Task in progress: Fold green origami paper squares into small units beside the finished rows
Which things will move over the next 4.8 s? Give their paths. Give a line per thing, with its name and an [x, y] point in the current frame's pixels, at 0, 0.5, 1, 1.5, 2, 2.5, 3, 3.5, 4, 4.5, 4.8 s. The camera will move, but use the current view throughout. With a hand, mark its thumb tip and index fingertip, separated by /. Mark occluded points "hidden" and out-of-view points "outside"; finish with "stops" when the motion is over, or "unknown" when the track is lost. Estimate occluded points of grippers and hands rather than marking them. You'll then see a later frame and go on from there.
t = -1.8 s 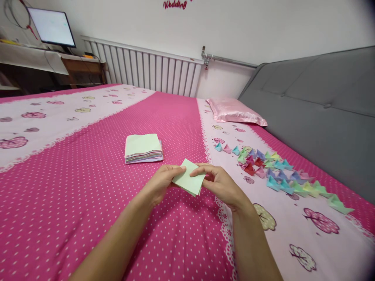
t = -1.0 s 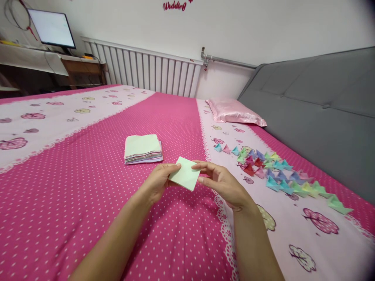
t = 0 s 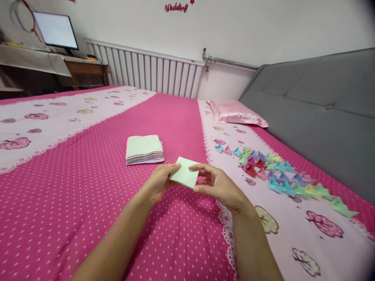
light green folded origami paper: [185, 173] [185, 173] [185, 173] [186, 173] [186, 173] [186, 174] [189, 179] [194, 177] [196, 177] [189, 179] [188, 181]
left hand: [182, 166]/[186, 166] [182, 166]/[186, 166] [182, 166]/[185, 166] [183, 166]/[186, 166] [182, 166]/[186, 166] [183, 166]/[187, 167] [187, 169]/[191, 174] [197, 177]/[200, 180] [193, 172]/[200, 179] [193, 168]/[194, 175] [188, 163]/[190, 178]
right hand: [194, 190]/[191, 169] [195, 190]/[192, 169] [195, 189]/[191, 169] [195, 189]/[192, 168] [196, 189]/[193, 167] [196, 186]/[193, 168] [194, 182]/[187, 176] [193, 177]/[190, 175] [197, 171]/[197, 170] [194, 173]/[198, 166] [193, 173]/[194, 164]

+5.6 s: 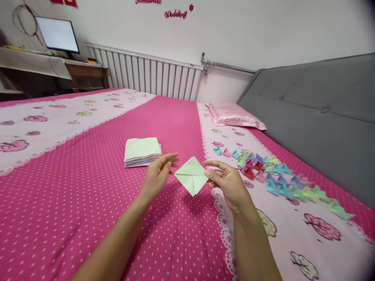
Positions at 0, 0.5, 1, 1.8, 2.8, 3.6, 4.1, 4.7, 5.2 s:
light green folded origami paper: [192, 176] [193, 178] [190, 171] [190, 179] [191, 176] [166, 256] [168, 257] [168, 251] [169, 249]
left hand: [176, 161]/[181, 159] [186, 178]/[197, 174] [186, 175]/[190, 179] [189, 189]/[196, 175] [192, 181]/[195, 172] [159, 268]/[146, 231] outside/[169, 257] outside/[164, 245] [163, 272]/[162, 238]
right hand: [205, 171]/[203, 163] [204, 173]/[201, 167] [203, 176]/[201, 156] [198, 183]/[186, 179] [192, 190]/[193, 175] [166, 267]/[178, 232] outside/[166, 259] [169, 280]/[178, 244] [174, 274]/[181, 242]

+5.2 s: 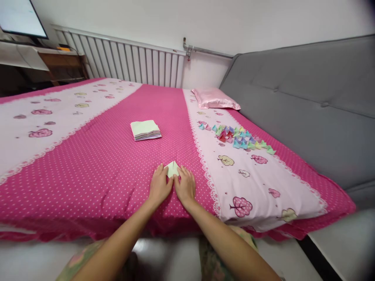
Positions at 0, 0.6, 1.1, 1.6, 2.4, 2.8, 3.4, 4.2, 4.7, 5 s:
light green folded origami paper: [172, 169] [174, 176] [169, 184] [172, 184] [174, 185] [173, 186] [171, 188] [175, 184] [172, 187] [171, 186]
left hand: [170, 177]/[167, 167] [173, 180]/[168, 170] [168, 190]/[170, 188] [171, 187]/[172, 187] [170, 184]/[175, 188] [164, 184]/[170, 185] [162, 185]/[168, 187] [170, 184]/[177, 184] [168, 185]/[171, 185] [169, 186]/[171, 183]
right hand: [176, 176]/[178, 167] [178, 179]/[181, 167] [178, 187]/[180, 172] [172, 190]/[170, 179] [175, 186]/[171, 180] [177, 187]/[169, 183] [175, 189]/[168, 191] [170, 189]/[176, 182] [172, 187]/[171, 185] [172, 186]/[171, 186]

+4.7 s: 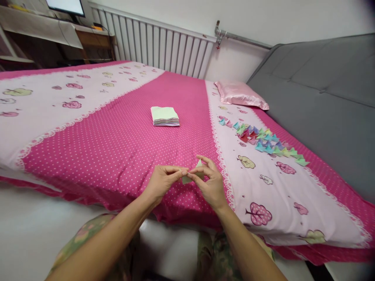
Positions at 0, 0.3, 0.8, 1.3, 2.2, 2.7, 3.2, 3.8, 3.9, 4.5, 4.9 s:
light green folded origami paper: [191, 174] [190, 173] [189, 174] [193, 185] [193, 187] [186, 175] [183, 169] [185, 167] [185, 168] [181, 170] [182, 170]
left hand: [187, 171]/[189, 172] [188, 172]/[190, 170] [189, 178]/[189, 185] [189, 185]/[185, 195] [191, 188]/[183, 196] [188, 174]/[187, 179] [184, 170]/[185, 172] [188, 176]/[189, 173] stops
right hand: [191, 174]/[190, 172] [191, 173]/[189, 173] [194, 169]/[193, 170] [194, 170]/[193, 172] [192, 171]/[191, 172] [193, 170]/[197, 156] [188, 173]/[188, 166] [191, 173]/[190, 164] [190, 174]/[189, 164] [191, 173]/[187, 168] [193, 173]/[188, 172]

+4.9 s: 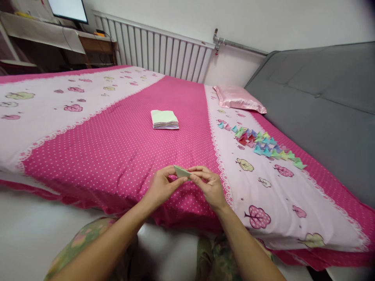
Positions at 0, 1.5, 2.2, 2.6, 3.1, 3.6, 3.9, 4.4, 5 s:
light green folded origami paper: [182, 173] [185, 174] [182, 169] [183, 169] [186, 176] [190, 172] [187, 172] stops
left hand: [188, 177]/[189, 174] [190, 182]/[185, 187] [185, 175]/[180, 179] [187, 178]/[181, 182] [191, 184]/[184, 189] [189, 178]/[188, 181] [183, 173]/[184, 176] stops
right hand: [192, 176]/[187, 174] [194, 174]/[193, 176] [197, 171]/[195, 172] [196, 173]/[193, 171] [192, 175]/[192, 178] [196, 172]/[195, 174] [196, 172]/[192, 172] [191, 178]/[189, 173] [192, 176]/[190, 170]

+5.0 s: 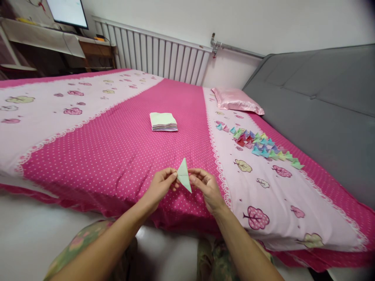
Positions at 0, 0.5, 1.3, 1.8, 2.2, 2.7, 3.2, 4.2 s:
light green folded origami paper: [184, 175] [188, 184] [189, 171] [187, 172] [185, 173] [186, 173] stops
left hand: [180, 173]/[181, 179] [181, 179]/[182, 180] [194, 195]/[192, 176] [191, 195]/[189, 177] [187, 195]/[185, 177] [186, 189]/[185, 178] [186, 189]/[185, 178] [189, 191]/[190, 176]

